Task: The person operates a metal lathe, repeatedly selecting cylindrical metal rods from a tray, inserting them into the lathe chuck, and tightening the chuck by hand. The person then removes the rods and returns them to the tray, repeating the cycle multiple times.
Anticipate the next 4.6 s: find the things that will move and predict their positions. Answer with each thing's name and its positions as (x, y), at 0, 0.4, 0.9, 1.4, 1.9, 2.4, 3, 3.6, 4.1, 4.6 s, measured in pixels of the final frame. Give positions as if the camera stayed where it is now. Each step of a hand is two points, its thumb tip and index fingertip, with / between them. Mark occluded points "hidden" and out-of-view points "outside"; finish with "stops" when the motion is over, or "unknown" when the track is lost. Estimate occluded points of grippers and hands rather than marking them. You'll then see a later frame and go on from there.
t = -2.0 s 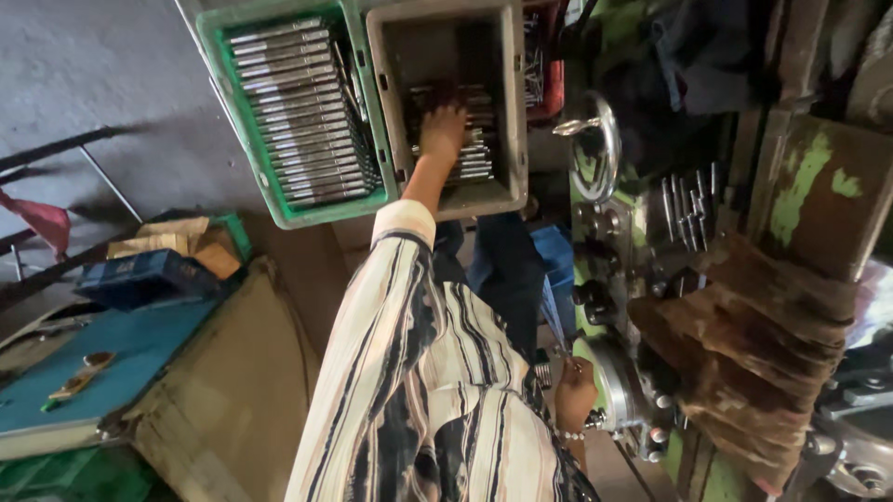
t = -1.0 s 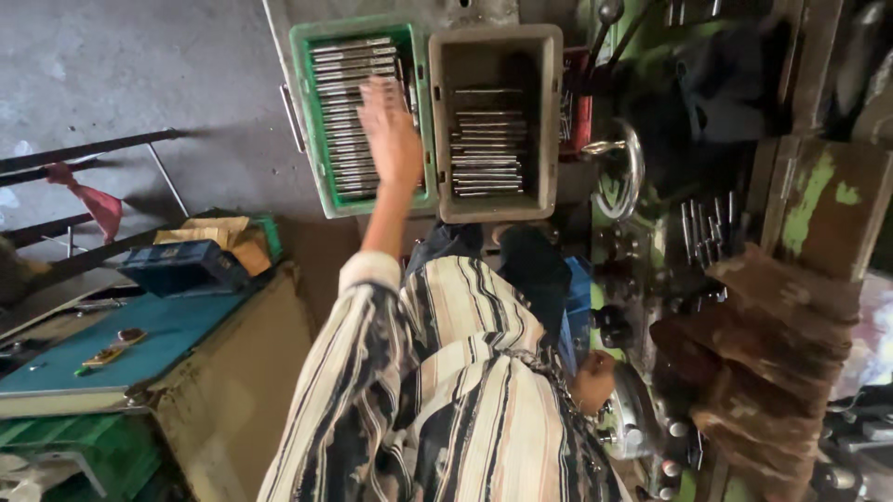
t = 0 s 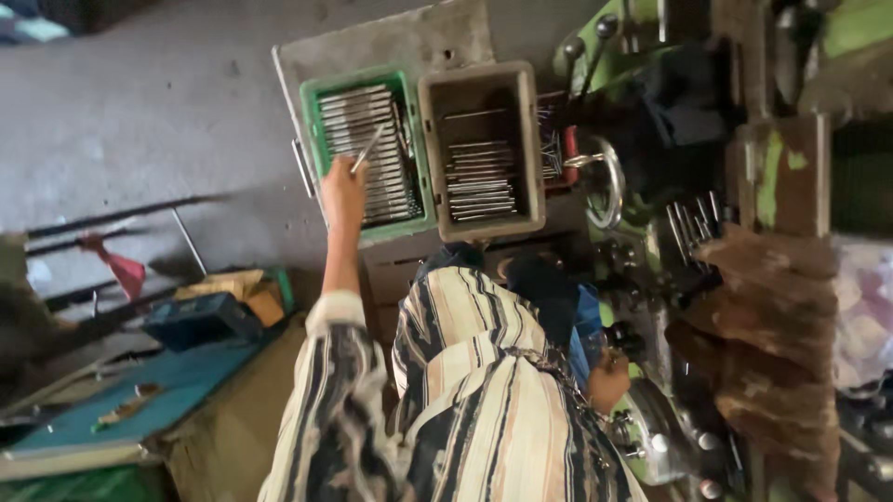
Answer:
steel rod: (367, 149) (594, 205) (847, 467) outside outside outside outside outside outside outside
metal tightening key: hidden (686, 307) (882, 483) outside outside outside outside outside outside hidden
left hand: (361, 160)/(353, 161) (576, 177)/(583, 186) outside outside outside outside outside outside outside outside
right hand: (606, 340)/(610, 341) (681, 307)/(682, 308) (883, 478)/(891, 482) outside (757, 495)/(746, 499) outside outside outside outside outside

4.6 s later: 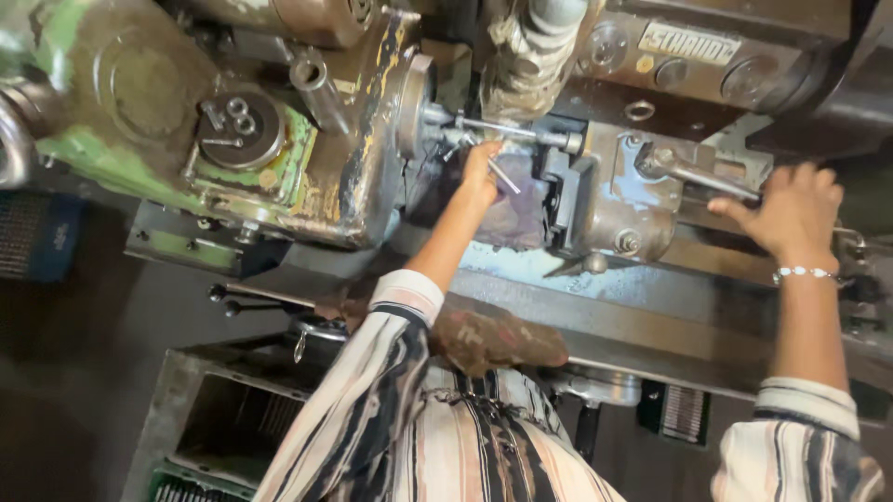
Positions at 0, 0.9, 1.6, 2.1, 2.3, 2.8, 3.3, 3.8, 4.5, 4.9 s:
steel rod: (500, 173) (492, 132) (501, 127) (481, 127) stops
steel rod: (498, 128) (497, 147) (496, 142) (368, 274) (271, 376) (306, 380) (311, 409) (306, 400) (301, 392) (266, 399)
ring-shaped driving clamp: (458, 144) (459, 125) (458, 122) (449, 120) (449, 120) (449, 120) (449, 120) hidden hidden hidden
ring-shaped driving clamp: (459, 121) (446, 142) (446, 147) (376, 273) (262, 381) (277, 403) (259, 460) (263, 442) hidden hidden
metal tightening key: hidden hidden hidden hidden hidden (366, 356) (341, 391) (342, 399) (345, 410) (428, 404)
tailstock lever with black knob: (716, 181) (715, 174) (720, 174) (695, 194) stops
left hand: (500, 140)/(499, 135) (468, 119)/(466, 120) (465, 122)/(470, 123) (397, 276)/(375, 255) (300, 351)/(284, 355) (319, 363)/(317, 380) (316, 404)/(298, 416) (304, 388)/(298, 393) (294, 410)/(277, 407) (256, 419)/(240, 404)
right hand: (731, 196)/(771, 188) (748, 199)/(763, 191) (742, 196)/(781, 190) (597, 371)/(598, 375) (545, 367)/(549, 370) (374, 355)/(366, 365) (341, 380)/(341, 394) (329, 380)/(326, 395) (334, 408)/(340, 399) (422, 398)/(425, 393)

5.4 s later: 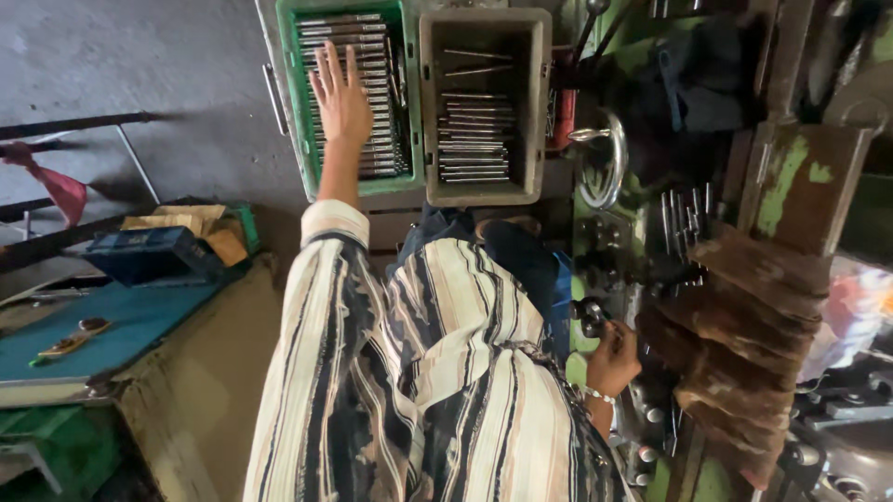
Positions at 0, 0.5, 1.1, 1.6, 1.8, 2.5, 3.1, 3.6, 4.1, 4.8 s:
steel rod: hidden hidden (342, 103) (616, 259) (674, 292) (770, 378) (731, 366) (736, 411) (849, 482) outside
ring-shaped driving clamp: hidden hidden hidden hidden (707, 291) (812, 381) (830, 342) (801, 412) outside outside
metal tightening key: (608, 326) (616, 319) (615, 325) (702, 309) (726, 322) (773, 376) (796, 426) (815, 466) outside outside
left hand: (356, 90)/(346, 43) (378, 42)/(370, 24) (336, 109)/(327, 104) (641, 241)/(643, 243) (711, 284)/(697, 288) (800, 395)/(834, 366) (823, 357)/(804, 345) (804, 427)/(777, 411) outside/(875, 492) outside
right hand: (609, 322)/(613, 319) (614, 334)/(620, 333) (613, 318)/(617, 316) (696, 304)/(692, 301) (734, 327)/(733, 322) (778, 392)/(753, 377) (849, 452)/(824, 431) (796, 463)/(829, 473) outside outside

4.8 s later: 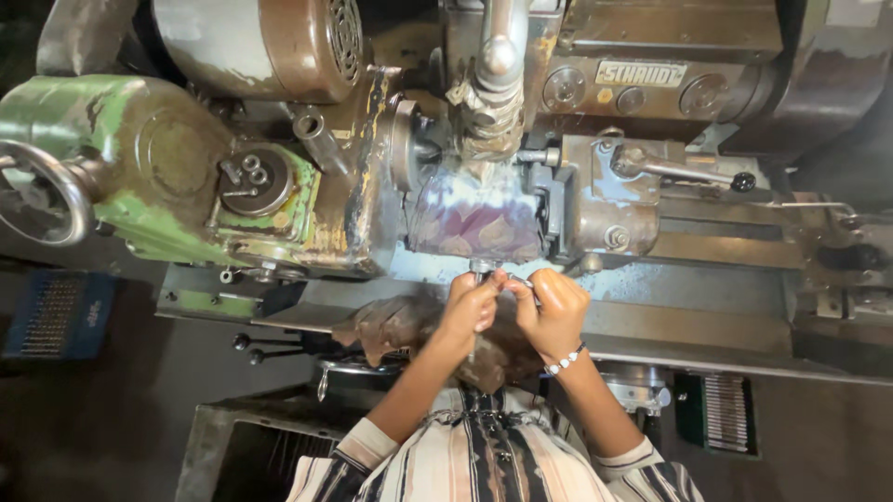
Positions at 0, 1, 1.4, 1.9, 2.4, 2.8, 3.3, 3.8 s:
steel rod: (481, 153) (481, 153) (515, 188) (512, 172) (501, 176) (502, 171) (513, 168) (502, 161)
steel rod: (476, 314) (519, 182) (519, 206) (505, 165) (497, 170) (496, 166) (502, 162) (498, 157)
ring-shaped driving clamp: (453, 154) (453, 154) (476, 167) (467, 188) (455, 191) (458, 184) (466, 187) (454, 184)
ring-shaped driving clamp: (480, 266) (482, 172) (483, 166) (483, 158) (474, 159) (473, 157) (477, 156) (467, 154)
left hand: (503, 270)/(499, 288) (497, 156)/(500, 154) (502, 155)/(504, 153) (490, 160)/(486, 160) (482, 159)/(479, 158) (480, 155)/(476, 154) (485, 155)/(481, 156) (477, 149)/(473, 150)
right hand: (514, 278)/(536, 295) (731, 178)/(747, 177) (725, 182)/(745, 177) (735, 178)/(753, 175) stops

